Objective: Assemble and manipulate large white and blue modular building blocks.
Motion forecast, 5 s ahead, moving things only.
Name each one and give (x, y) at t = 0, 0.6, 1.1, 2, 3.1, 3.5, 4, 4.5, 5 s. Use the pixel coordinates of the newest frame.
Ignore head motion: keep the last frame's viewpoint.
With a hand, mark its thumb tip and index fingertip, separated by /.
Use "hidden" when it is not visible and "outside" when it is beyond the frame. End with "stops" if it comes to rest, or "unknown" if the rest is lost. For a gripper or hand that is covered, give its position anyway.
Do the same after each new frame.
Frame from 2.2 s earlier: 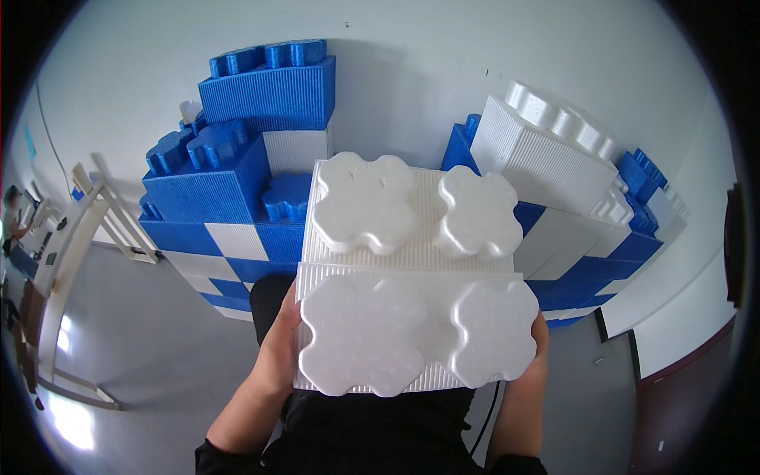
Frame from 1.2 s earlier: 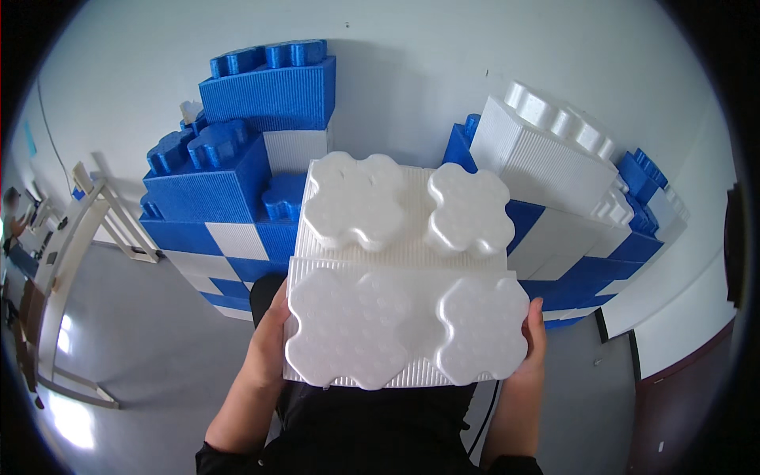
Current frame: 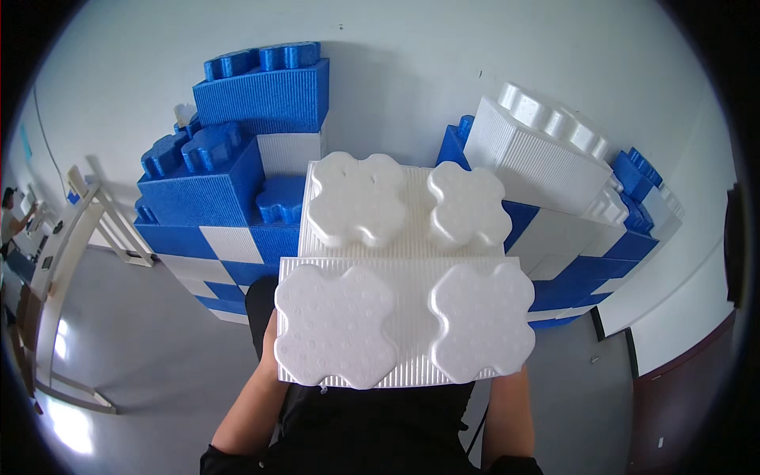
large white foam building block: (404, 323) (419, 336) (551, 251) (600, 91) stops
large white foam building block with dented stud: (405, 208) (405, 208) (405, 208) (405, 208) (387, 218) (391, 214) (398, 213) (395, 217) (394, 218)
left hand: (293, 310)/(306, 292) (289, 293)/(302, 258) (330, 302)/(309, 264) (359, 321)/(312, 274) (355, 334)/(320, 291) (282, 236)/(282, 230) (307, 205)/(322, 201) (307, 210)/(323, 204) (295, 212)/(317, 206)
right hand: (530, 276)/(512, 254) (549, 278)/(535, 248) (624, 278)/(616, 249) (638, 171)/(613, 153) (482, 259)/(495, 230) (485, 254)/(496, 232) (487, 225)/(474, 220) (498, 229)/(479, 220) (503, 229)/(480, 219)

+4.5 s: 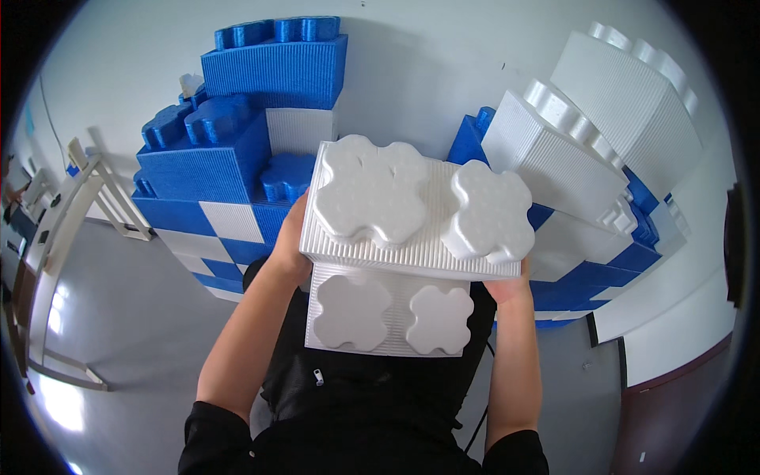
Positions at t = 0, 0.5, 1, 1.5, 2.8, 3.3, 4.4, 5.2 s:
large white foam building block with dented stud: (417, 208) (416, 209) (419, 206) (421, 201) (417, 291) (415, 332) (419, 316) (418, 334)
left hand: (318, 190)/(335, 185) (306, 192)/(329, 187) (306, 188)/(330, 184) (309, 191)/(326, 183) (281, 272)/(300, 240) (273, 319)/(296, 279) (284, 285)/(303, 237) (297, 264)/(325, 252)
right hand: (513, 228)/(493, 216) (518, 228)/(496, 215) (524, 224)/(501, 211) (529, 219)/(504, 206) (537, 300)/(510, 281) (530, 330)/(506, 308) (528, 308)/(507, 283) (522, 289)/(497, 272)

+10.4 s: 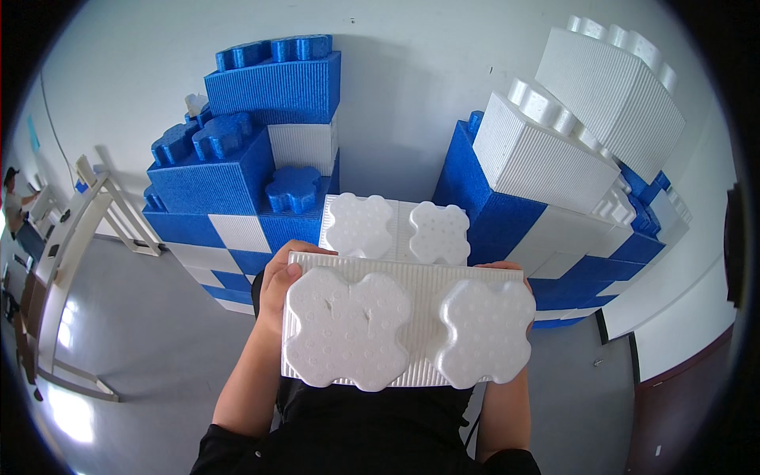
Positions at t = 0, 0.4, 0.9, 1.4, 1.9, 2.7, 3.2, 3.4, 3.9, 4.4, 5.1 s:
large white foam building block: (610, 95) (610, 95) (610, 95) (610, 95) (610, 95) (608, 88) (406, 169) (402, 179) (411, 189) (406, 194) (413, 189)
large white foam building block with dented stud: (407, 323) (399, 304) (401, 306) (402, 308) (403, 307) (400, 311) (400, 309) (405, 305) stops
left hand: (294, 261)/(322, 263) (294, 243)/(313, 248) (295, 246)/(313, 249) (292, 249)/(314, 253) (301, 247)/(318, 250) (305, 260)/(324, 257) (304, 261)/(320, 255) (274, 262)/(271, 240) (316, 226)/(306, 176) (309, 228)/(306, 180) (326, 221)/(316, 187)
right hand: (519, 283)/(492, 267) (509, 258)/(485, 254) (499, 260)/(478, 256) (497, 263)/(477, 261) (498, 266)/(477, 262) (633, 157)/(618, 132) (520, 210)/(501, 198) (513, 205)/(493, 195) (521, 234)/(497, 211) (506, 236)/(486, 212) (503, 237)/(485, 217)

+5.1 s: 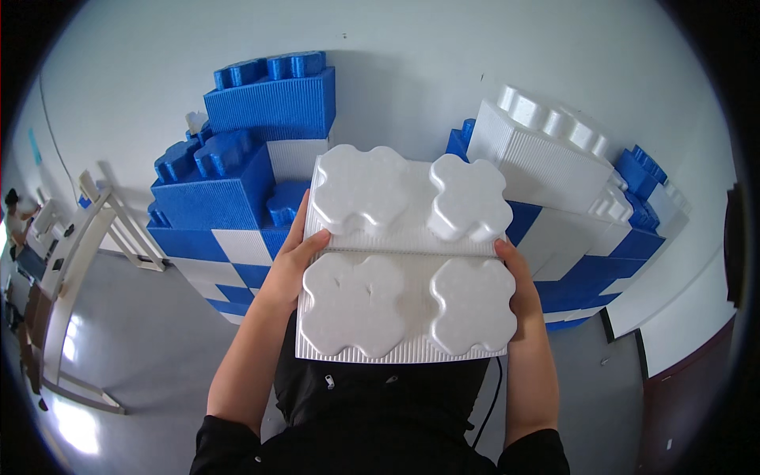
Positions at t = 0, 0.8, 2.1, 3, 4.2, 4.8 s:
large white foam building block with dented stud: (406, 306) (406, 306) (406, 306) (411, 319) (405, 319) (416, 321)
left hand: (326, 234)/(316, 201) (322, 240)/(309, 208) (314, 241)/(311, 215) (302, 303)/(332, 292) (312, 327)/(319, 297) (294, 308)/(327, 299)
right hand: (499, 242)/(481, 223) (490, 246)/(478, 224) (498, 252)/(486, 232) (517, 293)/(487, 279) (524, 295)/(497, 279) (524, 302)/(500, 289)

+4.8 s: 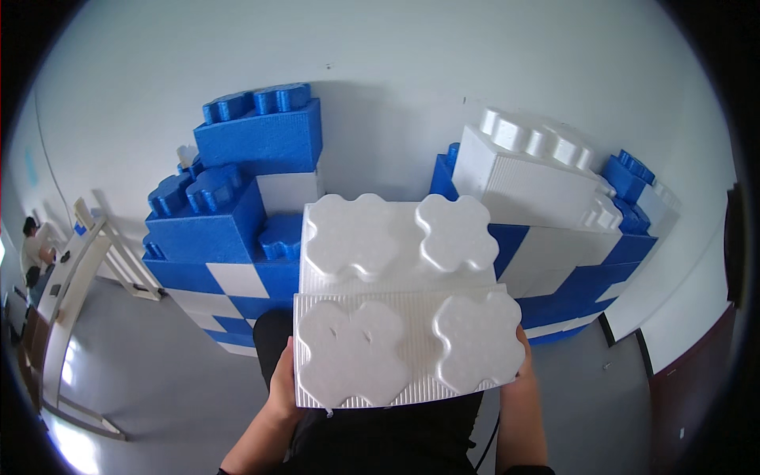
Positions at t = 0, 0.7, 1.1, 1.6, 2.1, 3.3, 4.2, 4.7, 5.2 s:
large white foam building block with dented stud: (407, 347) (480, 343) (638, 145) (582, 104) (582, 113) stops
left hand: (288, 339)/(321, 328) (298, 356)/(332, 314) (359, 331)/(353, 299) (364, 360)/(347, 320) (298, 281)/(301, 284) (306, 274)/(325, 252) (297, 274)/(321, 260) (293, 273)/(316, 253) (292, 272)/(314, 252)
right hand: (515, 320)/(490, 309) (595, 331)/(584, 303) (660, 251)/(655, 226) (625, 164)/(629, 165) (497, 246)/(488, 239) (487, 255)/(465, 248) (500, 259)/(475, 247) (503, 253)/(477, 242) (513, 252)/(484, 239)

